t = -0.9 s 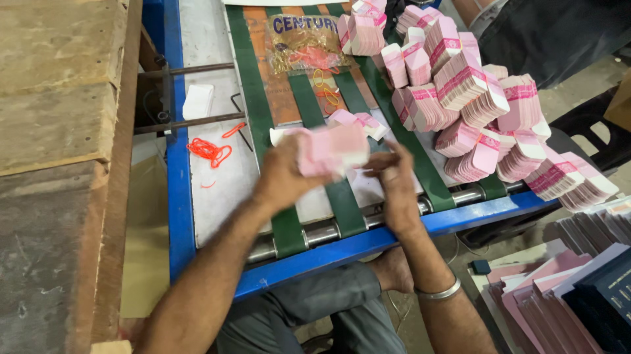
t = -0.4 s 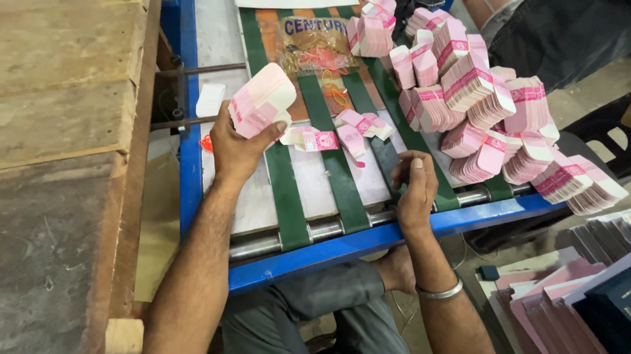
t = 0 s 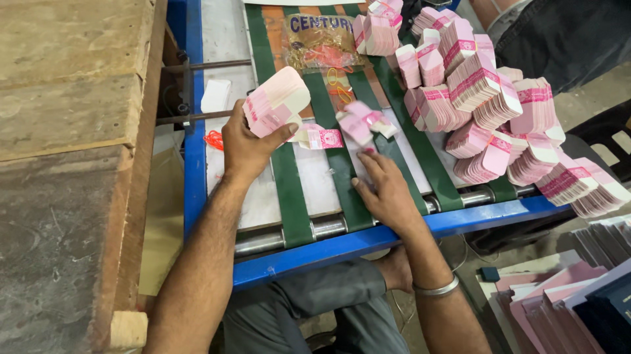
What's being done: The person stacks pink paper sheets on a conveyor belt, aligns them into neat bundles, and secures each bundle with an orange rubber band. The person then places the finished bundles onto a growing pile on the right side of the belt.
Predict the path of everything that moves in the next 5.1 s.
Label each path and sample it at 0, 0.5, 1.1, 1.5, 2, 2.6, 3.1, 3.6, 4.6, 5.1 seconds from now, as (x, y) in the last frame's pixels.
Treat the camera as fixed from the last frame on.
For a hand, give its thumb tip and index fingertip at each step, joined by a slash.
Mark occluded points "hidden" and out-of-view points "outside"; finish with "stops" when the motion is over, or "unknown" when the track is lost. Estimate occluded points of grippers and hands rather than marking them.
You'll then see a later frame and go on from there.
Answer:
stack of pink paper sheets: (275, 101) (314, 126) (348, 177) (316, 178) (304, 180) (291, 180) (309, 190) (327, 199) (271, 109) (284, 122)
single pink and white paper sheet: (357, 122) (352, 125) (352, 125) (352, 125) (352, 125) (352, 125) (352, 125) (352, 125) (335, 124) (351, 119)
left hand: (293, 126)/(270, 106) (324, 154)/(300, 126) (343, 201)/(334, 164) (321, 198)/(317, 160) (309, 217)/(312, 180) (302, 205)/(308, 179) (320, 210)/(319, 181) (335, 232)/(330, 181) (281, 136)/(263, 109) (292, 150)/(272, 121)
right hand: (356, 179)/(363, 158) (359, 181)/(365, 180) (345, 190)/(369, 152) (324, 199)/(340, 168) (308, 195)/(322, 171) (296, 196)/(310, 166) (311, 206)/(324, 178) (323, 216)/(337, 187) (343, 154)/(340, 130) (364, 127)/(366, 120)

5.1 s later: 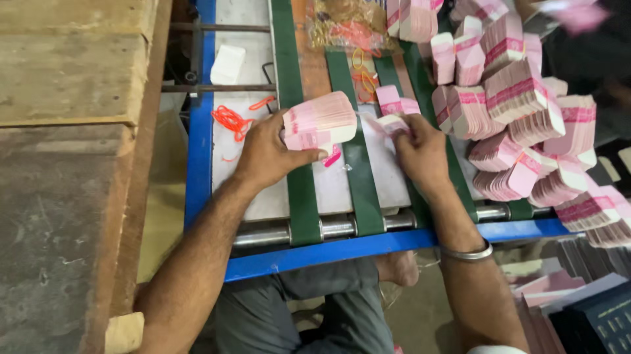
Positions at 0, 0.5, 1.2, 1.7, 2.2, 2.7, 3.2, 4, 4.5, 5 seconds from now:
stack of pink paper sheets: (319, 121) (317, 115) (315, 116) (313, 114) (312, 116) (341, 153) (345, 162) (351, 149) stops
single pink and white paper sheet: (386, 125) (398, 123) (397, 126) (369, 140) (373, 164) (332, 192) (354, 194) (398, 203) (389, 197) (384, 203)
left hand: (323, 155)/(305, 117) (321, 151)/(303, 117) (320, 152)/(301, 117) (317, 148)/(298, 117) (318, 150)/(302, 114) (319, 168)/(321, 152) (347, 195)/(329, 163) (348, 183)/(324, 146) (347, 182)/(318, 126) (348, 183)/(317, 129)
right hand: (399, 135)/(402, 128) (407, 132)/(419, 121) (413, 131)/(424, 119) (391, 160)/(386, 145) (389, 168)/(390, 162) (342, 187)/(346, 177) (359, 186)/(369, 179) (417, 200)/(429, 190) (419, 222)/(416, 193) (404, 218)/(400, 197)

